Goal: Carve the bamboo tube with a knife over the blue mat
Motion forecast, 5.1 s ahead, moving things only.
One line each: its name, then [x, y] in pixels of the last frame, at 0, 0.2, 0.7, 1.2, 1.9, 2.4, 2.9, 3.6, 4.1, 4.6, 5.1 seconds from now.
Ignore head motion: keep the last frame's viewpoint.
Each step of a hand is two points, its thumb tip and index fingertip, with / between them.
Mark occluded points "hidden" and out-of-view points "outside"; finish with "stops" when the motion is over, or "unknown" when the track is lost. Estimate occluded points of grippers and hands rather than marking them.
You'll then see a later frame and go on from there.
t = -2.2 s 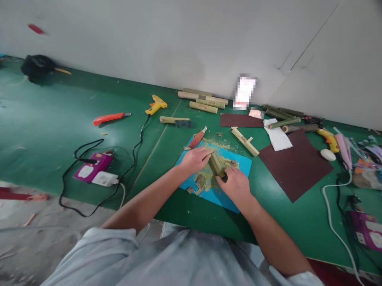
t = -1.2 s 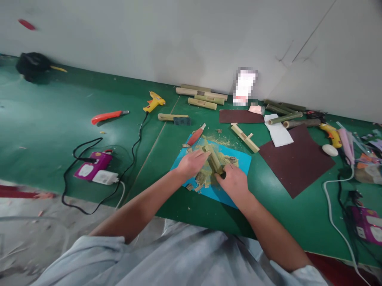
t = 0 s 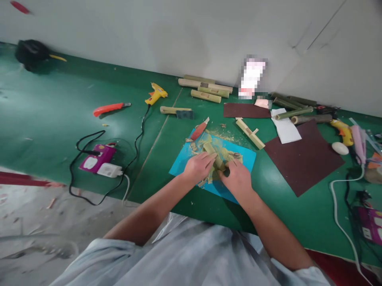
small brown sandpaper scrap: [214, 158] hidden hidden hidden hidden hidden hidden hidden [213, 159] [204, 145] [205, 145]
left hand: [214, 162]/[218, 157] [216, 166]/[219, 161] [210, 158]/[214, 154] [207, 155]/[211, 150] [209, 161]/[215, 156] [209, 160]/[213, 155] [213, 164]/[216, 159] [209, 157]/[213, 154] [209, 156]/[213, 153] [205, 149]/[209, 145] [206, 151]/[210, 147]

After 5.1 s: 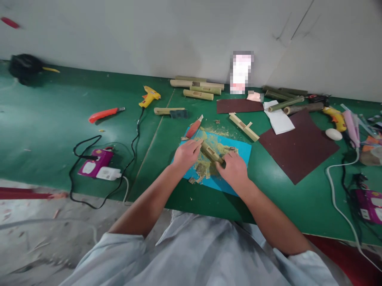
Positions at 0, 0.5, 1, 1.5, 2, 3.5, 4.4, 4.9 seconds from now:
green bamboo tube with a slot: [213, 155] [211, 154] [209, 154] [208, 154] [212, 152] [221, 160] [220, 151] [216, 155]
small brown sandpaper scrap: [201, 142] [197, 142] [195, 137] [192, 137] [203, 140] [201, 137] [198, 137] [205, 144]
left hand: [201, 147]/[205, 144] [196, 143]/[200, 140] [195, 138]/[199, 134] [195, 138]/[197, 133] [201, 142]/[206, 136] [198, 142]/[202, 137] [195, 142]/[199, 135] [205, 147]/[208, 143]

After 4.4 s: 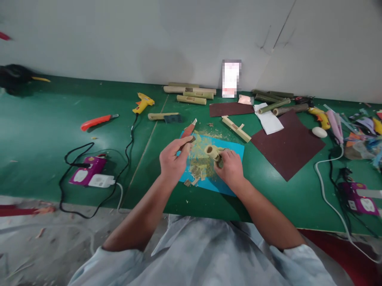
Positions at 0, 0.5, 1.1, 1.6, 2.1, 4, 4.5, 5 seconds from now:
small brown sandpaper scrap: [191, 140] [199, 146] [201, 146] [201, 144] [200, 145] stops
left hand: [189, 145]/[192, 138] [199, 150]/[202, 146] [202, 152]/[205, 148] [200, 146]/[204, 144] stops
right hand: [217, 162]/[218, 159] [216, 165]/[217, 164] [215, 166]/[218, 162] [214, 165]/[218, 162] [215, 162]/[219, 163] [178, 194]/[174, 191] [191, 193]/[192, 188] [215, 162]/[218, 161]

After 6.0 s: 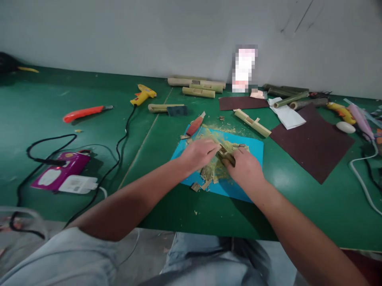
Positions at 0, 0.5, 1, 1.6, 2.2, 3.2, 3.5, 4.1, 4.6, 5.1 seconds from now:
small brown sandpaper scrap: [210, 140] [212, 140] [213, 141] [214, 146] [209, 138] [215, 144] [214, 138] [214, 140] [214, 137] [217, 143]

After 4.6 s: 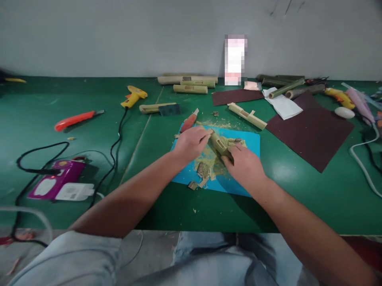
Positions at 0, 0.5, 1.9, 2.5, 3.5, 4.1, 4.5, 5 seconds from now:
small brown sandpaper scrap: [208, 134] [212, 140] [208, 137] [212, 137] hidden [209, 134] [213, 142] [215, 144]

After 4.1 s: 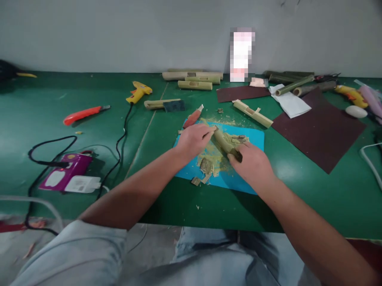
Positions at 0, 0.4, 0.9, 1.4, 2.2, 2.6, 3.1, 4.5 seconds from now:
small brown sandpaper scrap: [212, 131] [216, 140] [218, 142] [205, 131] [201, 138] [205, 129] [208, 136] [188, 138]
left hand: [216, 138]/[220, 138] [219, 141]/[221, 141] [219, 144]/[222, 144] [207, 129]/[210, 130] [207, 137]/[213, 136] [204, 130]/[208, 128] [208, 136]/[212, 132] [181, 108]/[178, 102]
right hand: [231, 154]/[234, 157] [231, 155]/[234, 158] [230, 155]/[233, 158] [231, 155]/[234, 156] [231, 155]/[234, 151] [231, 154]/[233, 149] [231, 155]/[233, 152] [230, 155]/[232, 154]

